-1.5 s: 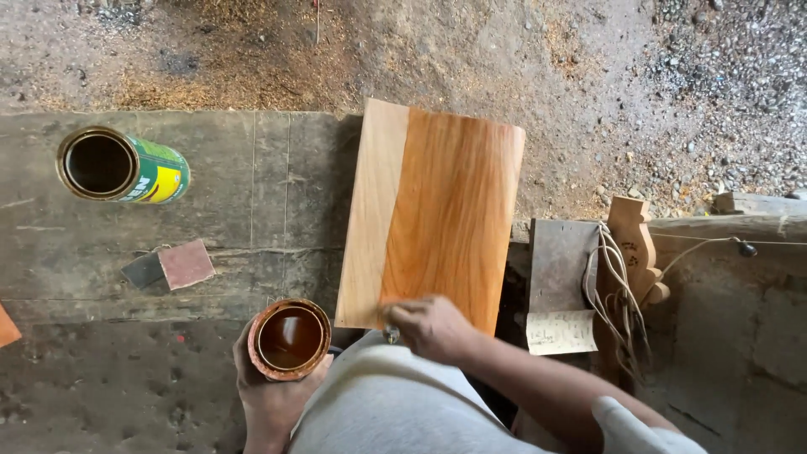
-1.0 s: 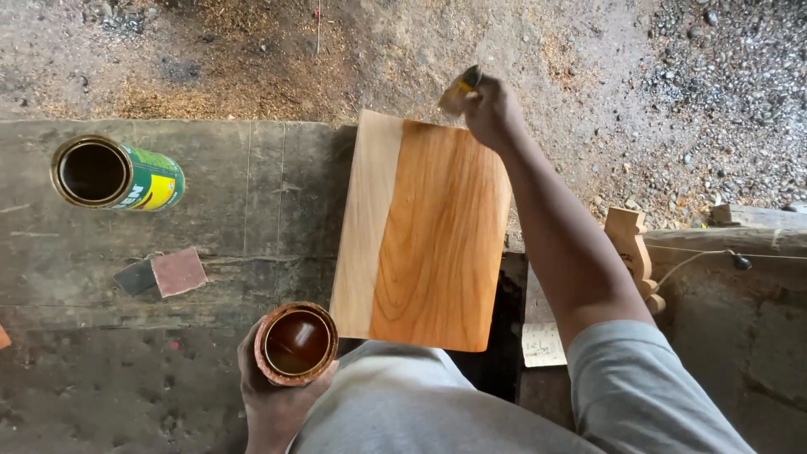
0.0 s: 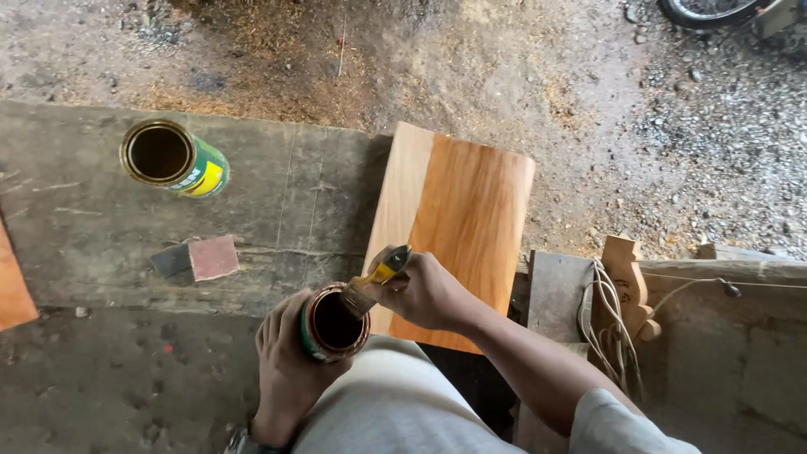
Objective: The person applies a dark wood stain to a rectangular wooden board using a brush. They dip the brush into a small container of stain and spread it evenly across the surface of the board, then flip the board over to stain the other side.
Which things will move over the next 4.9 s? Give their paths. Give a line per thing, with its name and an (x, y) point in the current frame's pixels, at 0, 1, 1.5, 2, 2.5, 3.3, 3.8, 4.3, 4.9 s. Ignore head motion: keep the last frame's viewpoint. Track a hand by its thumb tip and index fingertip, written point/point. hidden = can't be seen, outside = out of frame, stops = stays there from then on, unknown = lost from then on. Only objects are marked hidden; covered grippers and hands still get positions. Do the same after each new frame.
paintbrush with yellow and black handle: (376, 279) (410, 227) (390, 328) (381, 287) (399, 214) (373, 352) (373, 349) (370, 350) (372, 321)
small stain can with brown-stained rim: (334, 323) (305, 336) (297, 342) (295, 349) (289, 357) (290, 351) stops
left hand: (356, 346)/(309, 294) (337, 354)/(278, 312) (330, 355)/(267, 319) (330, 366)/(264, 326) (327, 372)/(257, 338) (331, 368)/(255, 332) stops
right hand: (360, 285)/(377, 290) (409, 215)/(390, 241) (385, 329)/(370, 317) (388, 282)/(365, 277) (400, 213)/(385, 198) (370, 357)/(357, 350) (368, 358)/(360, 336) (370, 355)/(358, 338) (369, 331)/(360, 318)

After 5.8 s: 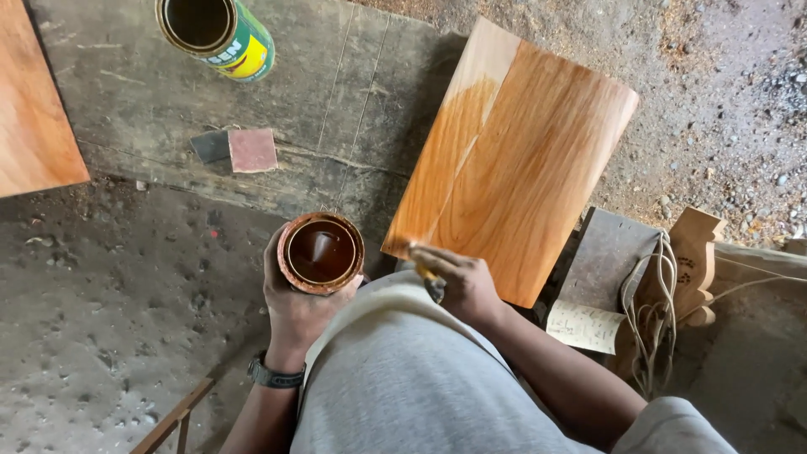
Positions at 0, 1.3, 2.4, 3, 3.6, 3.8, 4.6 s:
paintbrush with yellow and black handle: (424, 269) (452, 228) (511, 96) (509, 71) (496, 57) outside (450, 132)
left hand: (360, 278)/(289, 227) (355, 278)/(287, 227) (350, 278)/(292, 229) (349, 268)/(292, 224) (338, 269)/(283, 230) (346, 273)/(283, 233) (355, 275)/(285, 233)
right hand: (424, 275)/(413, 262) (444, 235)/(438, 225) (510, 94)/(502, 74) (508, 66)/(503, 77) (491, 64)/(481, 63) outside (447, 126)/(427, 141)

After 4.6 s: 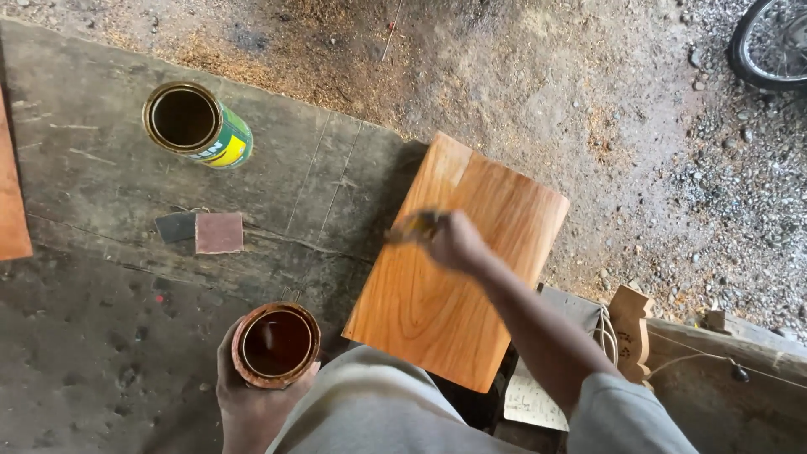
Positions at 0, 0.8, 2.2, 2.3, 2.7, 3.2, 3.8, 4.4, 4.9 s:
paintbrush with yellow and black handle: (414, 228) (471, 115) (490, 115) (491, 128) (464, 186) (503, 119) (456, 194) (503, 108) (457, 174)
small stain can with brown-stained rim: (276, 344) (276, 350) (286, 342) (287, 342) (291, 341) (286, 343) (289, 344) (287, 345) (295, 343)
left hand: (316, 365)/(247, 323) (313, 368)/(248, 326) (323, 364)/(261, 318) (325, 364)/(262, 319) (327, 363)/(265, 316) (323, 365)/(257, 320) (328, 360)/(261, 318) (326, 365)/(259, 320) (334, 362)/(267, 318)
right hand: (411, 223)/(393, 236) (459, 122)/(456, 113) (477, 119)/(478, 115) (488, 124)/(479, 126) (470, 184)/(464, 194) (491, 123)/(498, 116) (461, 192)/(447, 183) (499, 110)/(504, 105) (463, 173)/(455, 182)

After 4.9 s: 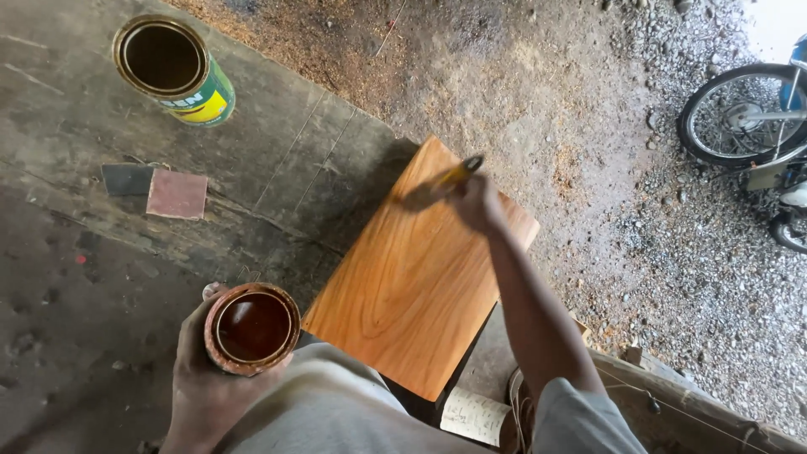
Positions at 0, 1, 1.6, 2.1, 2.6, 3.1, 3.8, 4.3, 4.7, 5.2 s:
paintbrush with yellow and black handle: (443, 183) (462, 185) (471, 159) (480, 130) (396, 229) (419, 183) (453, 152) (321, 348) (336, 331) (482, 155)
small stain can with brown-stained rim: (252, 328) (246, 331) (243, 331) (234, 332) (239, 330) (238, 333) (228, 335) (215, 320) (206, 338) (215, 340)
left hand: (290, 354)/(226, 297) (284, 352)/(218, 302) (281, 354)/(218, 300) (273, 356)/(208, 301) (275, 358)/(211, 300) (275, 359)/(216, 304) (265, 360)/(205, 307) (258, 342)/(182, 291) (258, 342)/(192, 296) (259, 350)/(190, 306)
right hand: (449, 183)/(439, 190) (456, 182)/(456, 176) (465, 157)/(465, 158) (470, 131)/(472, 125) (406, 228)/(389, 211) (429, 185)/(413, 192) (446, 144)/(445, 142) (315, 351)/(307, 344) (340, 344)/(332, 339) (479, 144)/(471, 141)

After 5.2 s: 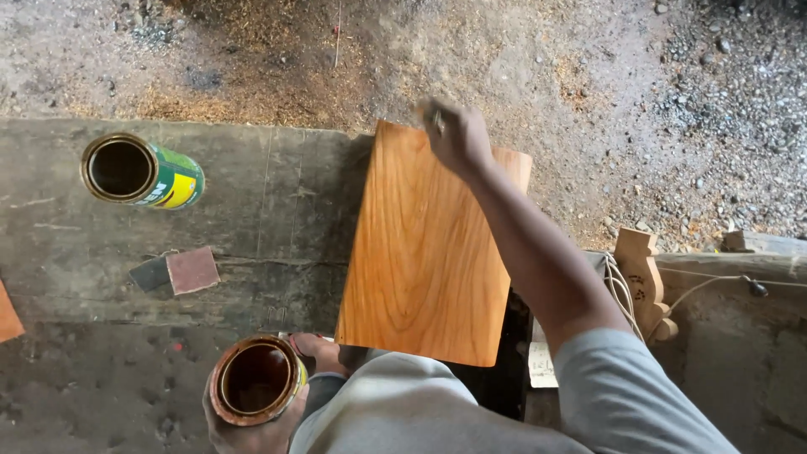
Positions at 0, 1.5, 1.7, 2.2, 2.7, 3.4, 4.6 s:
paintbrush with yellow and black handle: (434, 117) (387, 284) (440, 148) (406, 355) (462, 113) (443, 149) (450, 386)
small stain can with brown-stained rim: (258, 381) (263, 359) (263, 365) (272, 358) (271, 364) (268, 363) (180, 275)
left hand: (301, 376)/(226, 360) (305, 365)/(238, 342) (308, 374)/(236, 350) (319, 367)/(249, 342) (317, 374)/(244, 347) (312, 369)/(246, 346) (227, 280)/(138, 258)
right hand: (424, 109)/(417, 109) (401, 280)/(378, 289) (444, 148)/(444, 154) (408, 353)/(408, 359) (456, 121)/(457, 119) (440, 139)/(443, 158) (445, 384)/(430, 373)

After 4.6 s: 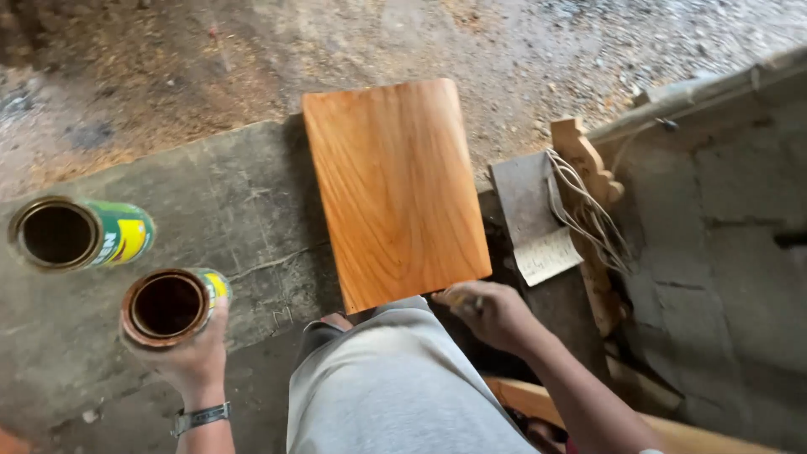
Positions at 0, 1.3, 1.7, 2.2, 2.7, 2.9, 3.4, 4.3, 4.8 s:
rectangular wooden board: (396, 193) (396, 193) (392, 193) (346, 97) (301, 38) (318, 47) (348, 132) (366, 241) (364, 247)
paintbrush with yellow and black handle: (460, 300) (496, 169) (485, 167) (484, 107) (476, 69) (482, 73) (549, 135) (497, 319) (514, 311)
small stain can with brown-stained rim: (174, 306) (184, 265) stops
left hand: (220, 299)/(123, 311) (255, 285)/(224, 301) (309, 140)/(316, 172) (212, 86)/(245, 127) (150, 84)/(172, 85) (135, 45)/(173, 46) (151, 186)/(187, 188) (290, 369)/(312, 348) (273, 344)/(202, 351)
right hand: (456, 300)/(440, 298) (468, 161)/(463, 154) (467, 161)/(460, 152) (465, 96)/(451, 78) (452, 55)/(436, 24) (456, 49)/(445, 32) (511, 99)/(507, 98) (477, 308)/(466, 314) (490, 293)/(486, 298)

